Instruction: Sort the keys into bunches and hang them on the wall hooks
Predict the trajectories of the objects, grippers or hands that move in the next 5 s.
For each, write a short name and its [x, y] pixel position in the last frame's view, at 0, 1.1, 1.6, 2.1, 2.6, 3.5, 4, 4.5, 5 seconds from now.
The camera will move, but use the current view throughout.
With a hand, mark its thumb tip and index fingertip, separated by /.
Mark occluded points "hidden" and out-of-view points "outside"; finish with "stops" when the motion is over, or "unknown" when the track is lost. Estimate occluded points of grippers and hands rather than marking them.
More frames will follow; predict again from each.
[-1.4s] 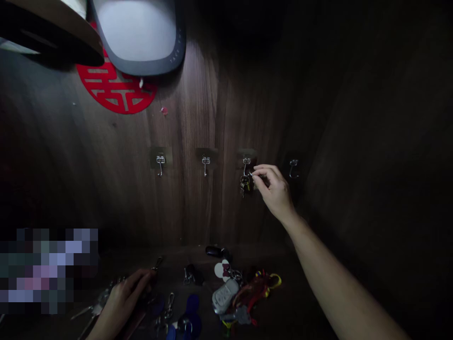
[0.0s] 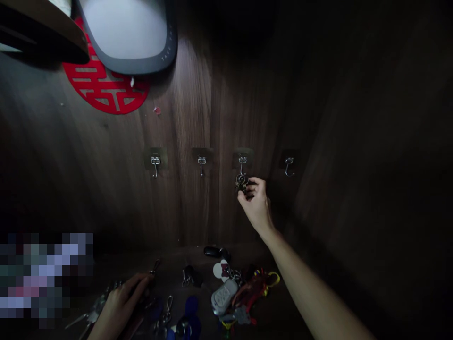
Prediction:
left hand: [146, 280]/[153, 279] [147, 282]/[154, 282] [147, 283]/[155, 284] [145, 286]/[154, 288] [141, 285]/[150, 285] [117, 279]/[128, 275] [133, 296]/[147, 294] [130, 308]/[146, 299] [110, 322]/[126, 328]
right hand: [240, 192]/[248, 180] [245, 194]/[253, 186] [253, 194]/[257, 191] [255, 201]/[257, 196] [231, 229]/[236, 222] [148, 305]/[141, 309] [159, 290]/[161, 293] [170, 290]/[168, 291] [163, 315]/[146, 320]

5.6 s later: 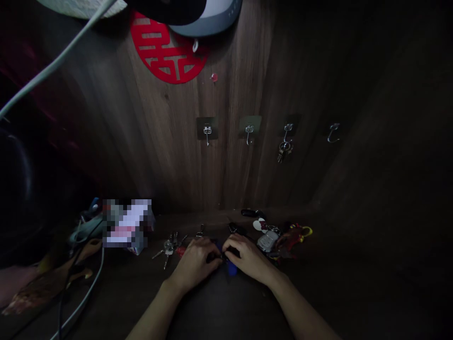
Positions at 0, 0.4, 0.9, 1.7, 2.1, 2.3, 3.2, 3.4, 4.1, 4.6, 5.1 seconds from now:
small keys on a ring: [218, 260] [212, 257] [213, 247] [211, 243] [211, 244] [211, 245] [219, 244] stops
left hand: [219, 261]/[221, 261] [211, 248]/[215, 254] [212, 240]/[214, 247] [207, 231]/[207, 236] [208, 231]/[207, 236] [208, 231]/[207, 236] [213, 240]/[219, 239] [217, 250]/[219, 237] [219, 255]/[221, 243] [220, 251]/[222, 246] [219, 248]/[221, 242]
right hand: [229, 251]/[223, 255] [233, 251]/[225, 253] [235, 244]/[228, 248] [225, 249]/[220, 243] [218, 261]/[210, 253] [218, 260]/[211, 258] [232, 235]/[232, 239] [233, 233]/[234, 237] [235, 228]/[235, 232] [230, 233]/[228, 235] [225, 244]/[224, 247]

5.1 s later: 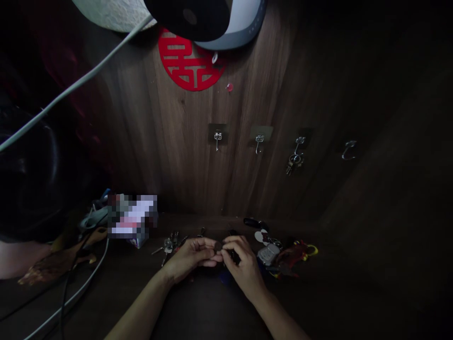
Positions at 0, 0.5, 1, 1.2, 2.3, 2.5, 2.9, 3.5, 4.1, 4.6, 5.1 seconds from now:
small keys on a ring: [220, 248] [234, 242] [264, 225] [285, 218] [319, 172] [313, 164] [306, 164] [301, 166] stops
right hand: [224, 249]/[223, 253] [238, 235]/[235, 239] [268, 220]/[266, 221] [291, 211]/[287, 213] [331, 159]/[325, 162] [324, 149]/[318, 153] [316, 153]/[312, 149] [305, 170]/[308, 162] [280, 207]/[278, 200] [254, 239]/[248, 235] [242, 255]/[232, 255]

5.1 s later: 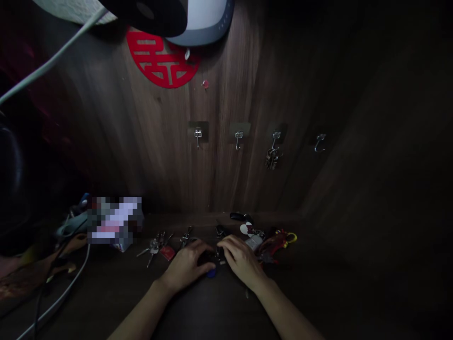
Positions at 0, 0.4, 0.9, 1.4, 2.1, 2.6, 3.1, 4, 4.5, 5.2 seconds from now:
blue fob with metal clasp: [213, 268] [209, 263] [208, 254] [210, 255] [216, 252] [215, 245] [216, 246] [232, 222] [241, 165] [237, 162]
left hand: [212, 267]/[215, 254] [209, 252]/[211, 256] [210, 241]/[205, 250] [208, 243]/[214, 239] [217, 252]/[218, 259] [214, 244]/[215, 253] [208, 237]/[219, 246] [213, 243]/[217, 244] [216, 251]/[219, 252] [217, 250]/[220, 252]
right hand: [226, 248]/[216, 248] [225, 248]/[216, 250] [215, 261]/[209, 246] [227, 246]/[219, 241] [224, 242]/[219, 241] [220, 242]/[216, 248] [224, 237]/[220, 238] [228, 208]/[228, 212] [239, 153]/[243, 159] [234, 163]/[239, 164]

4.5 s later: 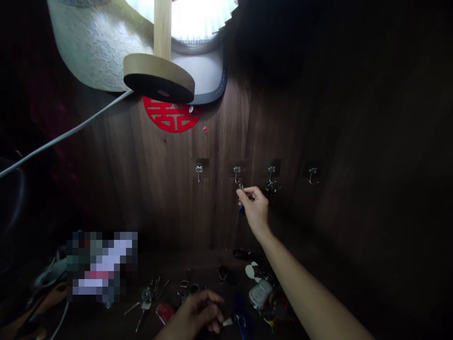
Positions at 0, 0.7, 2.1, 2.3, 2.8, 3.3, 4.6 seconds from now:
left hand: [220, 306]/[223, 306] [221, 306]/[223, 306] [198, 297]/[204, 289] [198, 299]/[203, 281] [202, 303]/[202, 293] [205, 297]/[205, 298] [204, 283]/[203, 284]
right hand: [238, 189]/[243, 195] [234, 197]/[239, 197] [227, 292]/[220, 297] [227, 292]/[220, 297] [227, 291]/[221, 297] [225, 291]/[218, 293] [218, 300]/[211, 297]

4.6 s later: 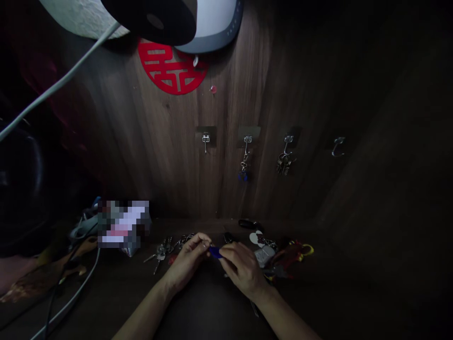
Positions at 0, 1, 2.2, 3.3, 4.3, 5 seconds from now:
blue fob on a ring: [213, 251] [218, 244] [216, 254] [254, 177] [246, 169] [246, 168]
left hand: [210, 244]/[210, 245] [211, 246]/[211, 236] [215, 250]/[211, 246] [211, 249]/[212, 254] [211, 249]/[212, 254] [212, 253]/[214, 257]
right hand: [223, 258]/[217, 255] [220, 251]/[221, 240] [220, 252]/[220, 256] [253, 165]/[255, 170] [254, 168]/[251, 169] [254, 211]/[251, 211]

